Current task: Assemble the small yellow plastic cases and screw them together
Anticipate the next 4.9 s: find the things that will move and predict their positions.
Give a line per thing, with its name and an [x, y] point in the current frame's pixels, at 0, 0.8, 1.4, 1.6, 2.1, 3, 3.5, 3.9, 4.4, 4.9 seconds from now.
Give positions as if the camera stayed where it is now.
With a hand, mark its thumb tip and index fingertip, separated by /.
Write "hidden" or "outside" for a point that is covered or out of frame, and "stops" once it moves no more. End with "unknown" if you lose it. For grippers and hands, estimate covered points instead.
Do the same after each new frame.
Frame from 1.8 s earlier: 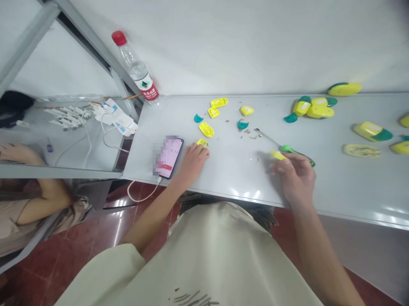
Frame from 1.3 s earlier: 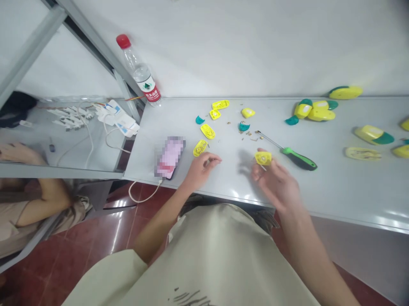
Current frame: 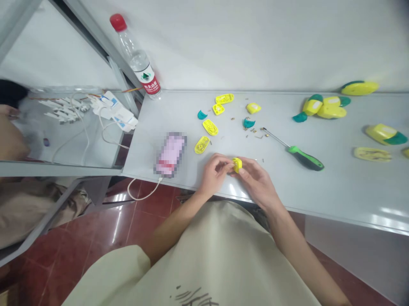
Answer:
small yellow case cover with white label: [237, 164] [236, 161] [234, 161] [234, 162] [235, 161] [236, 161] [246, 159] [251, 160] [245, 157] [234, 159]
left hand: [234, 163]/[232, 165] [233, 162]/[232, 163] [232, 163]/[228, 160] [232, 164]/[229, 161] [234, 165]/[230, 157] [232, 163]/[231, 158] [236, 174]/[236, 168] [233, 173]/[232, 175] [227, 162]/[228, 165] [224, 161]/[225, 161]
right hand: [240, 170]/[237, 159] [237, 168]/[235, 159] [235, 169]/[232, 160] [235, 170]/[232, 161] [237, 169]/[234, 159] [238, 168]/[235, 159] [249, 163]/[246, 157] [253, 165]/[250, 157] [249, 160]/[245, 151] [236, 164]/[234, 159]

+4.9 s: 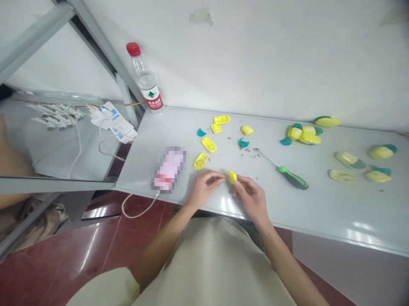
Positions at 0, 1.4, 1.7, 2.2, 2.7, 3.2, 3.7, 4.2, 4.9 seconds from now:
small yellow case cover with white label: [232, 177] [230, 177] [236, 175] [240, 175] [236, 175] [260, 173] [268, 178] [263, 179] [236, 173]
left hand: [224, 179]/[224, 178] [226, 181]/[224, 174] [221, 181]/[224, 176] [232, 188]/[229, 188] [227, 180]/[225, 180] [216, 177]/[217, 173] [243, 192]/[244, 193] [239, 189]/[242, 191] [221, 178]/[221, 177]
right hand: [235, 182]/[232, 176] [232, 182]/[230, 177] [239, 179]/[237, 176] [243, 180]/[240, 176] [239, 181]/[237, 176] [265, 176]/[260, 174] [272, 182]/[269, 178] [268, 182]/[264, 179] [240, 177]/[238, 172]

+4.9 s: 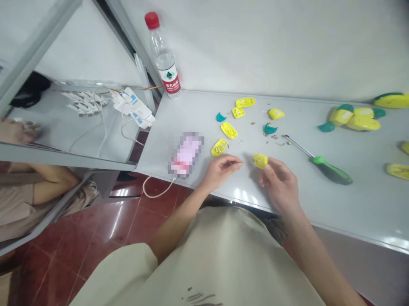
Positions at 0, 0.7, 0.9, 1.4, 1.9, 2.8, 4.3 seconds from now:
small yellow case cover with white label: [260, 161] [254, 160] [252, 161] [246, 160] [245, 159] [244, 163] [255, 142]
left hand: [242, 165]/[242, 164] [243, 161]/[241, 162] [243, 161]/[243, 161] [240, 160]/[240, 161] [240, 160]/[239, 160] [246, 167]/[244, 156] [238, 161]/[238, 152]
right hand: [264, 165]/[263, 160] [258, 165]/[256, 163] [255, 165]/[254, 162] [248, 163]/[247, 161] [247, 163]/[246, 161] [249, 168]/[245, 165] [257, 146]/[255, 141]

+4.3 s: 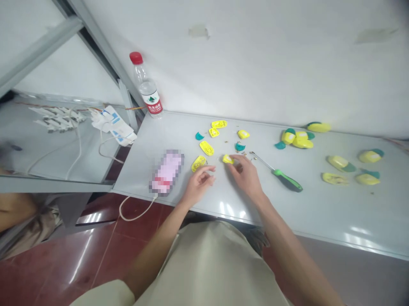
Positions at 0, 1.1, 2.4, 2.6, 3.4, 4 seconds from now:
oblong yellow case base: [199, 163] [199, 164] [217, 183] [217, 182] [215, 167] [216, 175]
small yellow case cover with white label: [243, 134] [254, 136] [241, 183] [241, 180] [244, 174] [247, 173]
left hand: [215, 177]/[215, 168] [203, 172]/[198, 160] [216, 188]/[218, 174] [215, 187]/[218, 174] [211, 174]/[221, 167] [216, 180]/[218, 170]
right hand: [230, 163]/[228, 158] [258, 134]/[254, 129] [246, 180]/[238, 176] [247, 179]/[238, 172] [242, 179]/[241, 169] [247, 179]/[244, 168]

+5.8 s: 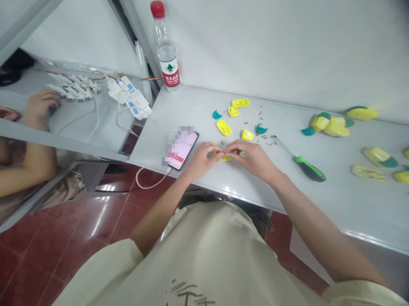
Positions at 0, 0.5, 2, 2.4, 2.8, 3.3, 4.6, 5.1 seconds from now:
right hand: [228, 154]/[225, 154] [228, 152]/[230, 155] [230, 157]/[233, 152] [230, 157]/[231, 154] [231, 159]/[229, 156] [230, 158]/[228, 156] [252, 161]/[250, 151] [261, 152]/[253, 139]

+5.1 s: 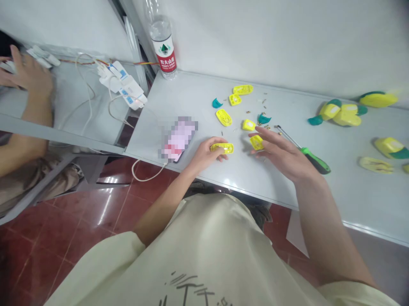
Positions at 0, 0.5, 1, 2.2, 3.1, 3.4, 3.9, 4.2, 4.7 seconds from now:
small yellow case cover with white label: [257, 143] [253, 144] [237, 146] [229, 147] stops
right hand: [263, 142]/[255, 129] [253, 153]/[248, 135] [234, 151]/[233, 138] [228, 152]/[222, 141] [233, 146]/[226, 143] [233, 146]/[227, 144] [235, 149]/[230, 145] [231, 147]/[230, 144] [230, 149]/[231, 147]

